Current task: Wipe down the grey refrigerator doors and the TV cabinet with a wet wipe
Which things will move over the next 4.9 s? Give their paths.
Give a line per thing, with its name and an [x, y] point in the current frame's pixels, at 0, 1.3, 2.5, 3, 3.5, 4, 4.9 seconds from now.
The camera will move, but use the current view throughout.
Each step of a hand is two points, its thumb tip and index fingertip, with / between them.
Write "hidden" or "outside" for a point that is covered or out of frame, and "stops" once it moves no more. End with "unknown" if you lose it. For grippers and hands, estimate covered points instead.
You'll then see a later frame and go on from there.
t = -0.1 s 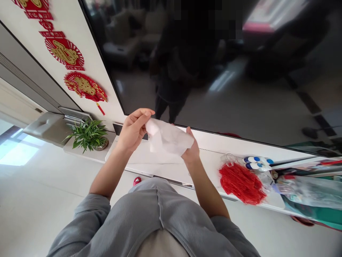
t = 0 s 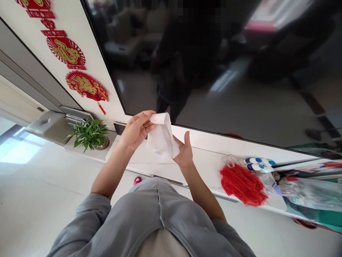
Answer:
white wet wipe: [162, 136] [180, 151] [184, 148] [191, 145] [189, 146] [172, 149] [172, 148]
left hand: [149, 112]/[152, 113] [166, 148]/[167, 157] [157, 147]/[156, 147] [159, 151]/[158, 151] [174, 164]/[181, 156] [160, 146]/[167, 149] [169, 152]/[168, 144]
right hand: [187, 129]/[167, 130] [186, 150]/[183, 150] [211, 142]/[207, 144] [213, 140]/[209, 144] [191, 141]/[194, 149] [178, 162]/[177, 166] [178, 149]/[172, 145]

